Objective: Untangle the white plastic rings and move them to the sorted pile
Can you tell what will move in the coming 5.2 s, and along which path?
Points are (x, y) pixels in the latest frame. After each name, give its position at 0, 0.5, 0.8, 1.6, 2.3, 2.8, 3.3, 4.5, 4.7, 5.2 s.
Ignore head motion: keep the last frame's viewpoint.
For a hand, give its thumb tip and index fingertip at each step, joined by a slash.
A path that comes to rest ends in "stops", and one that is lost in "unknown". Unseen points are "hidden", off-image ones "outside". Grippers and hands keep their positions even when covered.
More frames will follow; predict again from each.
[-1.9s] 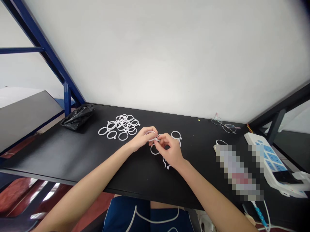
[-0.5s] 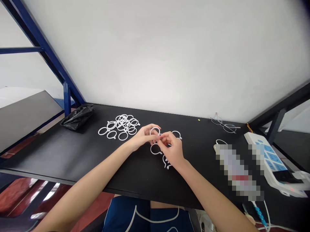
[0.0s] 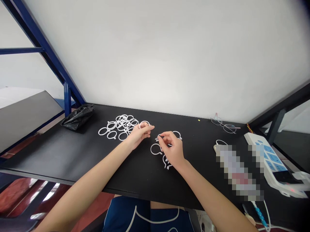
white plastic ring: (144, 126) (143, 122) (138, 122) hidden hidden hidden hidden hidden hidden hidden
left hand: (155, 127)/(147, 130) (142, 119)/(146, 121) (137, 116)/(140, 113) (131, 118)/(134, 116) (131, 120)/(134, 118) (132, 121)/(135, 120) (138, 120)/(143, 121) (154, 128)/(155, 128) stops
right hand: (160, 138)/(160, 138) (160, 137)/(160, 139) (160, 138)/(160, 139) (159, 137)/(160, 139) (155, 143)/(156, 142) (151, 152)/(151, 144) (153, 150)/(152, 145) (161, 144)/(156, 142) (158, 144)/(155, 143) (155, 147)/(154, 143)

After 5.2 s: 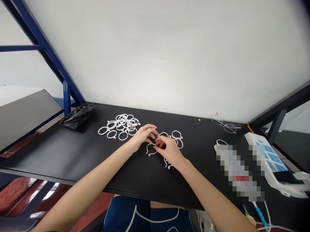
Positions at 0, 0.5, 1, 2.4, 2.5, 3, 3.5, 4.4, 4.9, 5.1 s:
white plastic ring: (152, 149) (154, 148) (155, 145) (157, 134) (157, 134) (155, 133) (154, 136) (156, 137) stops
left hand: (155, 129)/(157, 129) (156, 129)/(157, 129) (159, 135)/(158, 131) (159, 130)/(155, 133) (158, 130)/(153, 133) (158, 130)/(153, 136) (160, 131)/(154, 137) (161, 133)/(159, 140) stops
right hand: (155, 147)/(154, 143) (158, 143)/(157, 139) (159, 140)/(159, 138) (157, 139)/(158, 141) (156, 139)/(158, 142) (159, 137)/(159, 135) (159, 137)/(159, 140) (161, 136)/(163, 144) stops

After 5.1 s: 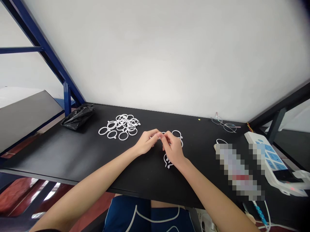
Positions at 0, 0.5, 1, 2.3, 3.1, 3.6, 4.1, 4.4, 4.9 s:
white plastic ring: (156, 137) (156, 138) (154, 139) (156, 138) (155, 135) (145, 126) (144, 125) stops
left hand: (160, 133)/(160, 140) (156, 129)/(159, 140) (153, 126)/(157, 141) (154, 130)/(155, 142) (154, 126)/(156, 138) (145, 118)/(150, 127) (141, 120)/(151, 124) (141, 118)/(151, 125) (150, 122)/(149, 131)
right hand: (161, 136)/(163, 143) (161, 136)/(163, 144) (159, 137)/(163, 145) (160, 136)/(162, 145) (161, 135)/(160, 141) (161, 140)/(159, 139) (161, 142)/(159, 139) (160, 142)/(158, 139) (164, 130)/(165, 128)

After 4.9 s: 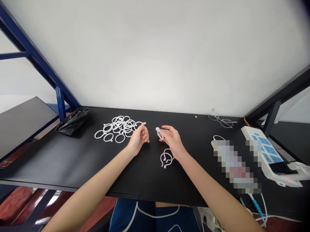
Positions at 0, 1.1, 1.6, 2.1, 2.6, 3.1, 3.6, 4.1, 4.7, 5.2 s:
white plastic ring: (139, 125) (131, 124) stops
white plastic ring: (159, 133) (166, 135) (163, 136) (160, 139) (158, 139) (158, 136) (150, 132) stops
left hand: (145, 122)/(145, 132) (134, 124)/(141, 123) (144, 124)/(148, 126) (162, 145)/(163, 136) (163, 145)/(164, 137) (162, 137)/(161, 138) (155, 129)/(154, 135) (151, 126)/(151, 139) stops
right hand: (159, 130)/(161, 127) (164, 126)/(161, 128) (161, 127)/(159, 128) (157, 132)/(157, 132) (155, 135)/(156, 135) (160, 131)/(158, 130) (156, 133)/(156, 134) (153, 135)/(155, 141) stops

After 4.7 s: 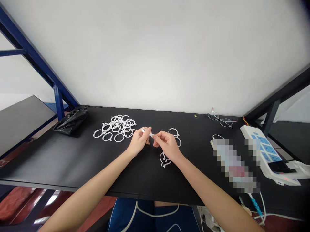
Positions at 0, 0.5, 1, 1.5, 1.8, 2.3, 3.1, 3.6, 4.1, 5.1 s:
white plastic ring: (147, 133) (147, 132) (147, 132) (145, 133) (129, 126) (123, 131) (117, 137) stops
white plastic ring: (173, 132) (173, 132) (173, 132) (173, 132) hidden hidden (165, 137) (163, 137) (161, 138) (160, 134)
left hand: (151, 127)/(151, 135) (152, 127)/(151, 136) (153, 128)/(151, 135) (152, 128)/(153, 136) (137, 122)/(137, 123) (122, 124)/(132, 122) (123, 122)/(134, 121) (135, 119)/(145, 123) (146, 124)/(154, 130) (157, 132)/(160, 136)
right hand: (153, 135)/(154, 142) (153, 135)/(154, 141) (154, 133)/(155, 139) (157, 130)/(156, 134) (161, 129)/(160, 132) (162, 136)/(162, 131) (166, 139)/(156, 136) (164, 140)/(156, 136) (162, 141)/(153, 136) (160, 133)/(159, 132)

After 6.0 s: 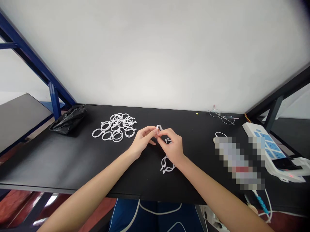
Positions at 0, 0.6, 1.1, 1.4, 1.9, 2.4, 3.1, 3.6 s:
white plastic ring: (159, 130) (157, 131) (150, 128) (150, 129) (148, 134) stops
left hand: (157, 130)/(159, 132) (156, 129)/(158, 132) (146, 121)/(153, 123) (148, 122)/(155, 124) (147, 126)/(152, 131) (145, 126)/(150, 134) stops
right hand: (159, 134)/(157, 138) (156, 138)/(155, 140) (159, 135)/(158, 130) (156, 136)/(155, 133) (153, 139)/(152, 142) stops

